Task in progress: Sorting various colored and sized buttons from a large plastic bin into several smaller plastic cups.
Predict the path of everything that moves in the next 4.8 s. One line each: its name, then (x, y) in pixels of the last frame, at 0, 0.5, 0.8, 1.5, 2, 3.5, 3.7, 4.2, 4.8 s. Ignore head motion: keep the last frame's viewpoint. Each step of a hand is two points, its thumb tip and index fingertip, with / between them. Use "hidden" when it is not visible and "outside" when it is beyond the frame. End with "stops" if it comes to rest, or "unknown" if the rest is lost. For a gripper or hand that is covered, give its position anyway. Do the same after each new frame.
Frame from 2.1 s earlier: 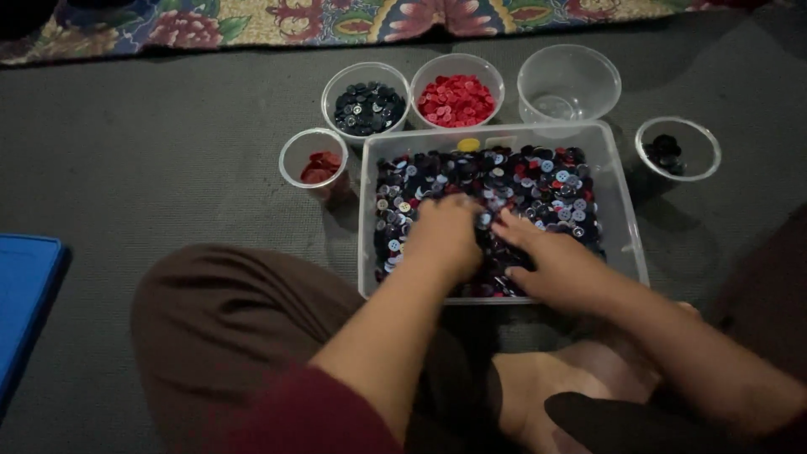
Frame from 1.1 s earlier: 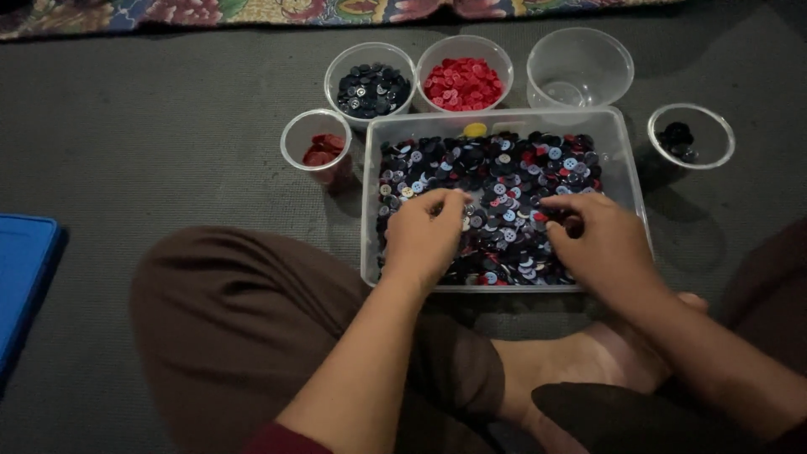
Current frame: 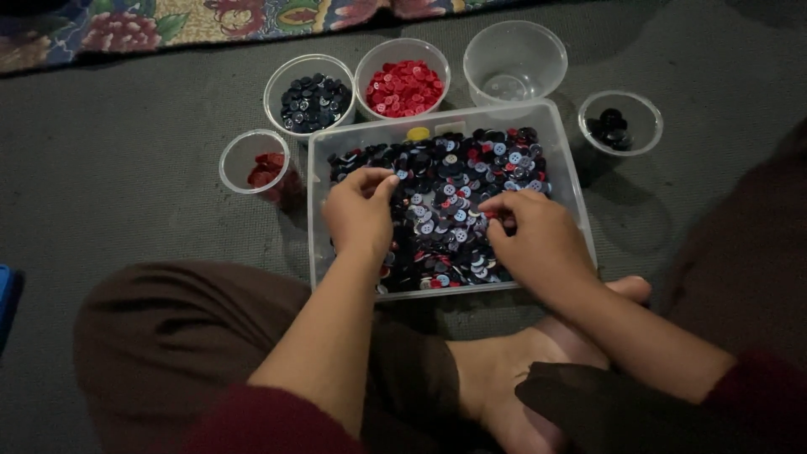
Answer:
dark navy button: (392, 178) (366, 166) (308, 89) hidden hidden hidden hidden hidden hidden
left hand: (396, 183)/(394, 180) (364, 172)/(358, 172) (309, 103)/(301, 84) (409, 233)/(370, 224) (453, 242)/(414, 232) (412, 246)/(401, 227) (417, 244)/(401, 229) (428, 195)/(417, 178) (446, 176)/(438, 172)
right hand: (493, 226)/(484, 214) (497, 221)/(486, 213) (496, 227)/(489, 222) (488, 232)/(496, 211) (457, 240)/(484, 238) (485, 244)/(476, 208) (487, 242)/(479, 209) (490, 240)/(477, 214) (489, 222)/(481, 190)

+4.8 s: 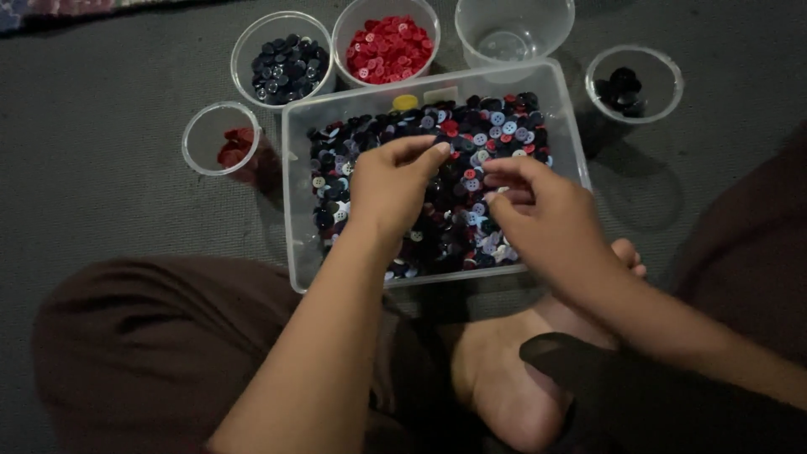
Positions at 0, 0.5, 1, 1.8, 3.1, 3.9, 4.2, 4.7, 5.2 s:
left hand: (445, 151)/(437, 146) (429, 154)/(436, 154) (309, 75)/(330, 88) (421, 238)/(421, 223) (409, 194)/(409, 193) (408, 194)/(410, 197) (384, 168)/(388, 180) (363, 104)/(330, 108) (406, 225)/(398, 217)
right hand: (493, 201)/(485, 167) (494, 212)/(477, 190) (500, 212)/(490, 197) (472, 236)/(474, 176) (447, 199)/(442, 165) (471, 176)/(475, 166) (485, 166)/(477, 160) (467, 187)/(468, 179) (379, 160)/(391, 167)

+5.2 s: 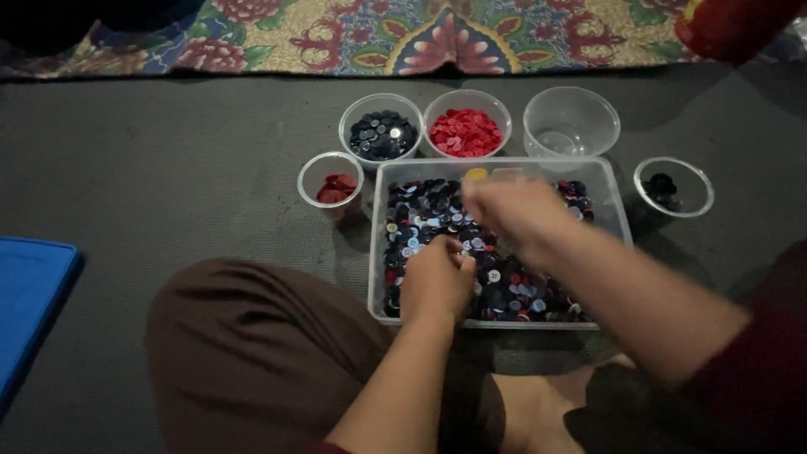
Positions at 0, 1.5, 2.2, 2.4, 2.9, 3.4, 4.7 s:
left hand: (469, 266)/(459, 259) (455, 226)/(433, 205) (440, 277)/(441, 258) (483, 247)/(470, 240) (472, 244)/(463, 239) (444, 197)/(435, 197) (487, 271)/(475, 257)
right hand: (462, 206)/(473, 213) (489, 286)/(442, 263) (574, 266)/(557, 232) (560, 265)/(545, 235) (562, 265)/(549, 239) (509, 251)/(505, 233) (498, 207)/(489, 198)

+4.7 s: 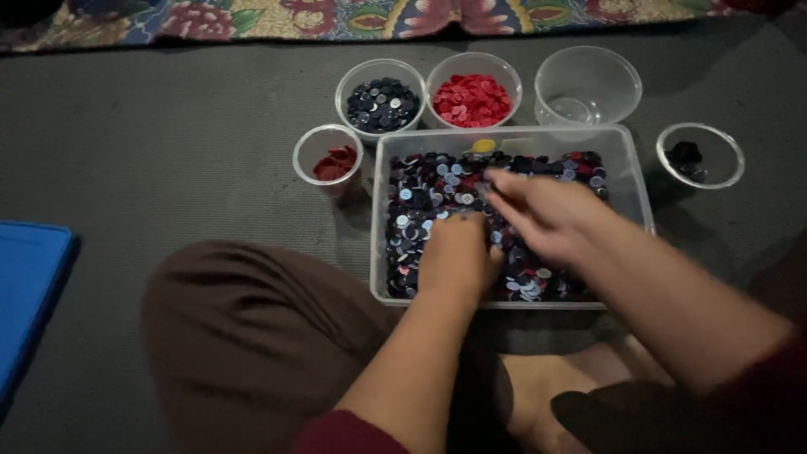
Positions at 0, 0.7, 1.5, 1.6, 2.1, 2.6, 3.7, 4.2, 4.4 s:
dark navy button: hidden hidden hidden hidden hidden hidden (497, 190) (412, 87) hidden
left hand: (494, 252)/(481, 237) (475, 237)/(447, 193) (442, 197)/(427, 166) (443, 206)/(419, 164) (524, 244)/(464, 219) (462, 216)/(451, 188) (498, 202)/(495, 195) (411, 98)/(398, 85) (423, 118)/(400, 100)
right hand: (507, 183)/(497, 174) (532, 234)/(535, 199) (501, 213)/(490, 177) (535, 213)/(532, 178) (527, 242)/(519, 260) (594, 200)/(571, 179) (563, 224)/(551, 208) (566, 229)/(556, 210) (566, 230)/(557, 212)

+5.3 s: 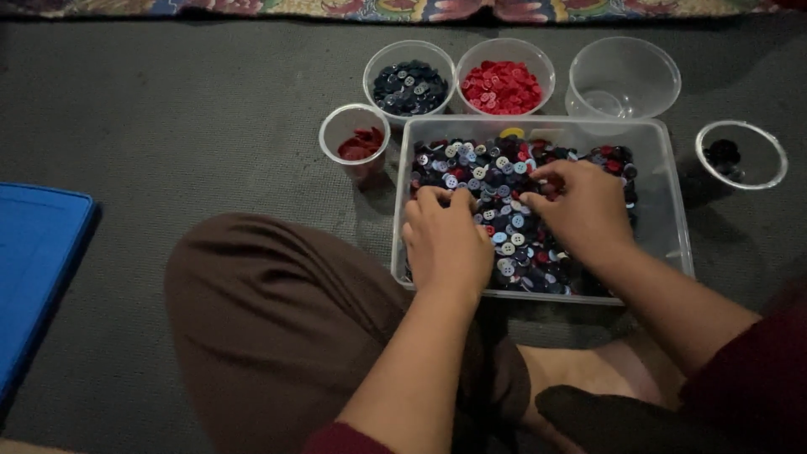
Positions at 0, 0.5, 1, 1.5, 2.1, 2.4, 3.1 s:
dark navy button: hidden (562, 186) (592, 191) (565, 197) (542, 215) hidden hidden
left hand: (475, 231)/(471, 220) (519, 194)/(507, 180) (539, 183)/(529, 172) (469, 167)/(465, 173) (497, 195)/(478, 180) (504, 238)/(492, 219) (499, 264)/(476, 244)
right hand: (527, 204)/(534, 181) (561, 201)/(569, 190) (591, 202)/(596, 190) (575, 198)/(573, 192) (550, 217)/(551, 220) (472, 87)/(472, 97) (566, 277)/(559, 259)

